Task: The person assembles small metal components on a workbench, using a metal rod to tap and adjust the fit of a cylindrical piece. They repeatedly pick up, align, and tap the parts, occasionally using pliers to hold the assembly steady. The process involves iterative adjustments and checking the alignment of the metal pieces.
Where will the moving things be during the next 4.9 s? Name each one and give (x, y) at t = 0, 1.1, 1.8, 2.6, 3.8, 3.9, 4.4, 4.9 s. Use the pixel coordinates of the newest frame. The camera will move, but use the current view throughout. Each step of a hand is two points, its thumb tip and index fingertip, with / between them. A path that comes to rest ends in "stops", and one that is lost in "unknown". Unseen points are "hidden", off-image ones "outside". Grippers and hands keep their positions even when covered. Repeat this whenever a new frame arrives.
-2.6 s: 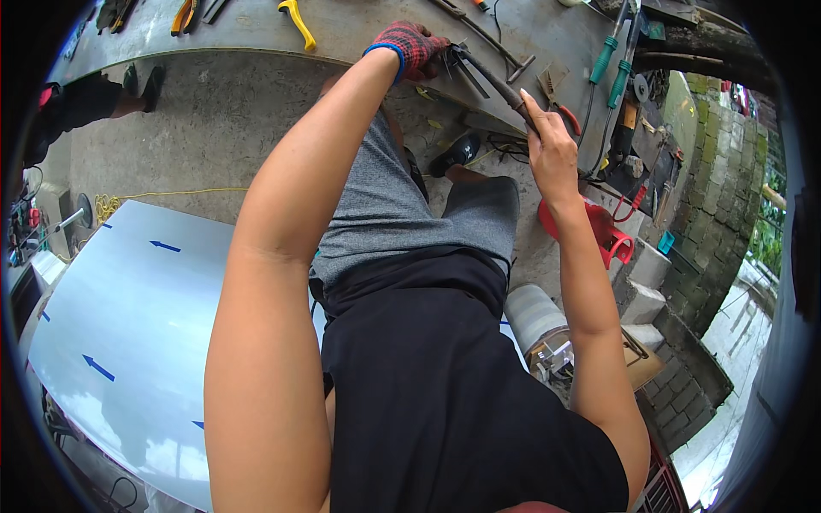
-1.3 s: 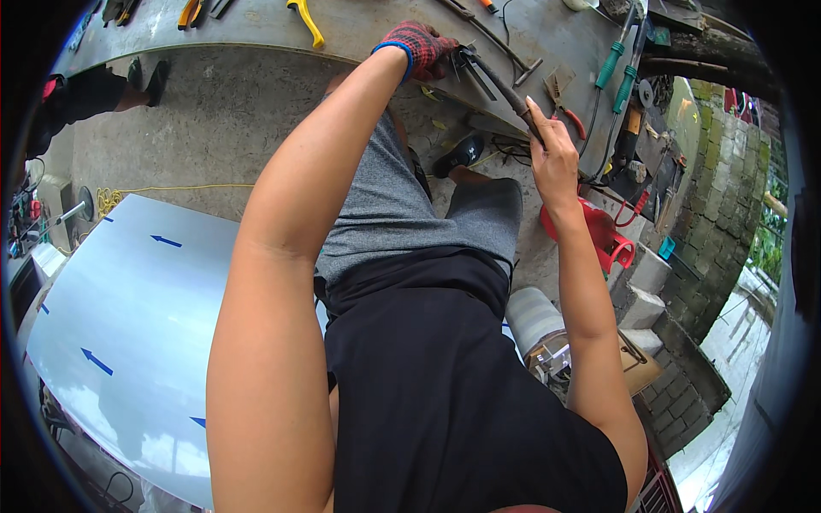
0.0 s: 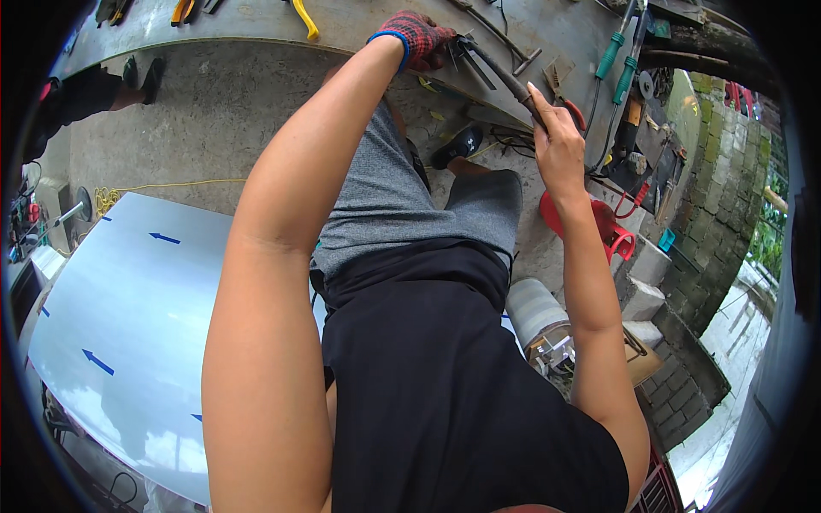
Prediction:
dark rod tool with wooden handle and bent tip: (509, 81) (508, 82) (509, 82) (509, 83) (508, 88) (508, 87) (510, 85) (560, 100)
right hand: (539, 125)/(533, 85) (537, 128)/(531, 87) (535, 128)/(533, 87) (536, 126)/(531, 87) (531, 131)/(529, 92) (530, 132)/(528, 92) (537, 130)/(534, 89) (559, 150)/(576, 117)

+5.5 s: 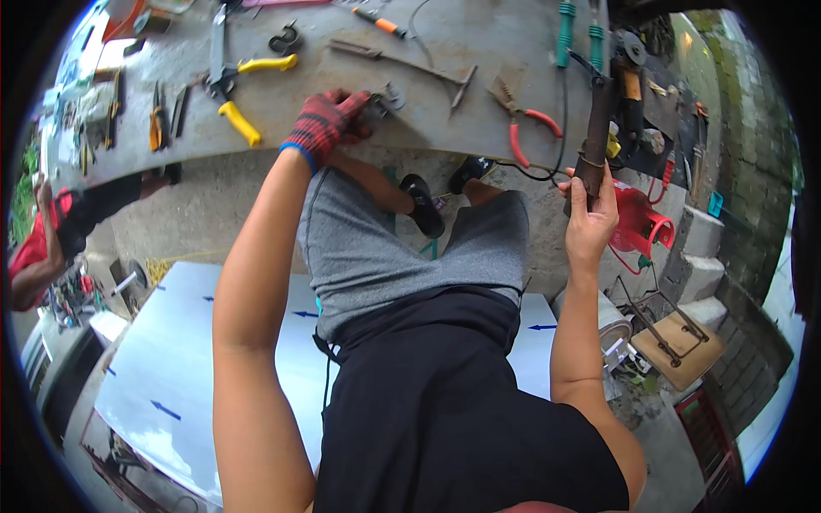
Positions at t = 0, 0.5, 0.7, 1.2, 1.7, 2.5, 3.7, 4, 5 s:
dark rod tool with wooden handle and bent tip: (598, 128) (699, 126) (695, 128) (682, 106) (680, 101) (678, 99) hidden hidden (686, 136)
S-shaped metal piece with strip: (386, 100) (350, 116) (344, 121) (338, 123) (334, 126) (328, 141) (393, 100) (393, 100) (387, 156)
left hand: (366, 94)/(361, 105) (329, 119)/(324, 126) (323, 115)/(315, 129) (322, 113)/(314, 131) (317, 119)/(309, 131) (307, 151)/(315, 130) (376, 89)/(372, 103) (386, 109)/(367, 106) (364, 152)/(360, 141)
right hand: (576, 178)/(594, 154) (681, 146)/(690, 147) (683, 140)/(693, 142) (675, 120)/(685, 119) (673, 121)/(682, 118) (675, 117)/(685, 120) (523, 152)/(523, 133) (470, 126)/(466, 111) (494, 204)/(492, 192)

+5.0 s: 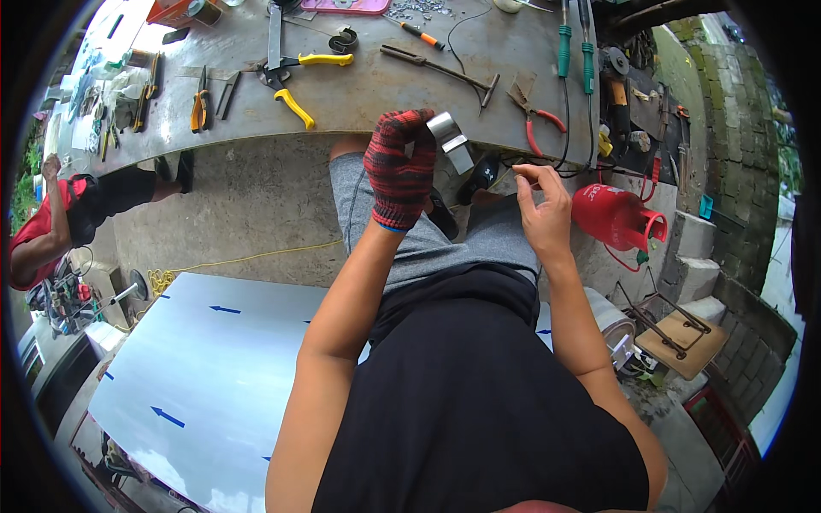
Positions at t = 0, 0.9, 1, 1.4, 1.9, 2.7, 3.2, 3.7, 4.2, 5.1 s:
S-shaped metal piece with strip: (445, 131) (462, 157) (464, 159) (467, 164) (469, 163) (455, 171) (455, 172) (454, 173) (461, 174) (458, 182)
left hand: (426, 128)/(427, 117) (439, 154)/(432, 142) (440, 156)/(433, 143) (442, 165)/(437, 151) (437, 169)/(430, 144) (422, 180)/(438, 154) (423, 181)/(434, 154) (423, 178)/(435, 159) (453, 206)/(444, 160) (439, 202)/(433, 170)
right hand: (522, 179)/(520, 169) (511, 198)/(512, 182) (503, 187)/(505, 171) (489, 165)/(488, 154) (494, 163)/(492, 152) (482, 169)/(477, 160) (482, 173)/(478, 163) (477, 174)/(475, 162) (483, 175)/(482, 162) (481, 192)/(484, 177)

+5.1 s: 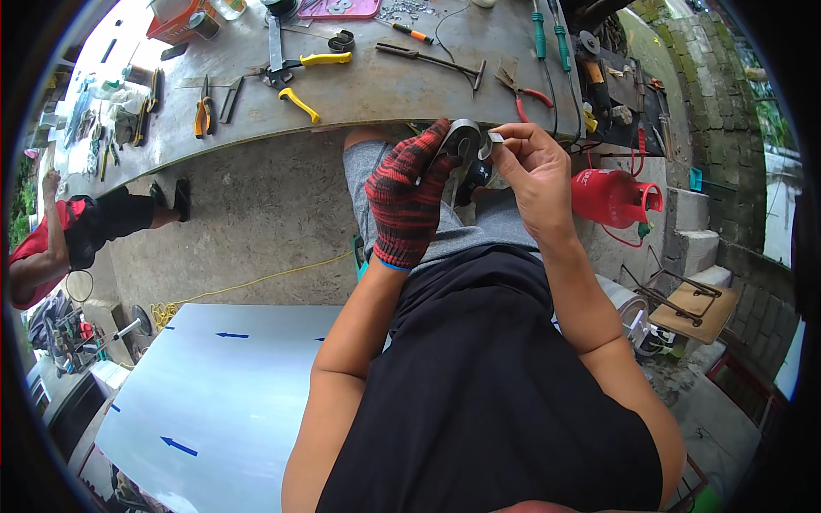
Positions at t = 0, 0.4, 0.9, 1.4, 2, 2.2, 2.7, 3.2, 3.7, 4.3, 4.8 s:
S-shaped metal piece with strip: (468, 139) (462, 131) (456, 116) (442, 94) (433, 98) stops
left hand: (453, 160)/(445, 128) (449, 148)/(439, 117) (447, 137)/(436, 104) (428, 102)/(421, 91) (421, 105)/(413, 99) (416, 110)/(411, 105) (414, 113)/(413, 106) (417, 113)/(414, 109) (421, 106)/(413, 111) (427, 98)/(412, 102) (427, 95)/(411, 97)
right hand: (490, 145)/(491, 133) (484, 136)/(483, 126) (477, 117)/(474, 110) (459, 101)/(462, 91) (447, 105)/(453, 91) (447, 108)/(453, 94) (447, 115)/(453, 96) (447, 115)/(454, 96) (448, 114)/(454, 96) (474, 79)/(478, 65) (453, 30)/(447, 25)

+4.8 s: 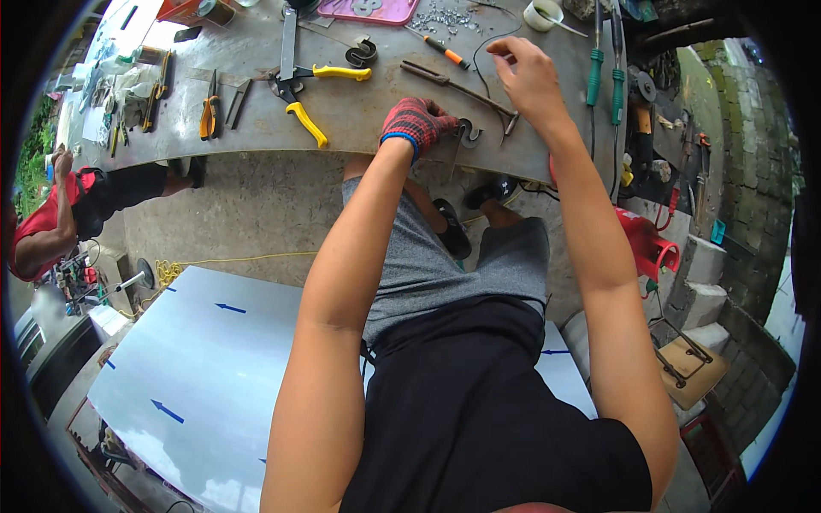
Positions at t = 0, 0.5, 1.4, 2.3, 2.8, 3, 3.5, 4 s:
right hand: (499, 58)/(492, 50) (466, 25)/(454, 23) (441, 19)/(430, 21) (432, 22)/(433, 19) (447, 18)/(454, 12) (479, 51)/(482, 44) (473, 123)/(477, 116) (473, 120)/(475, 113)

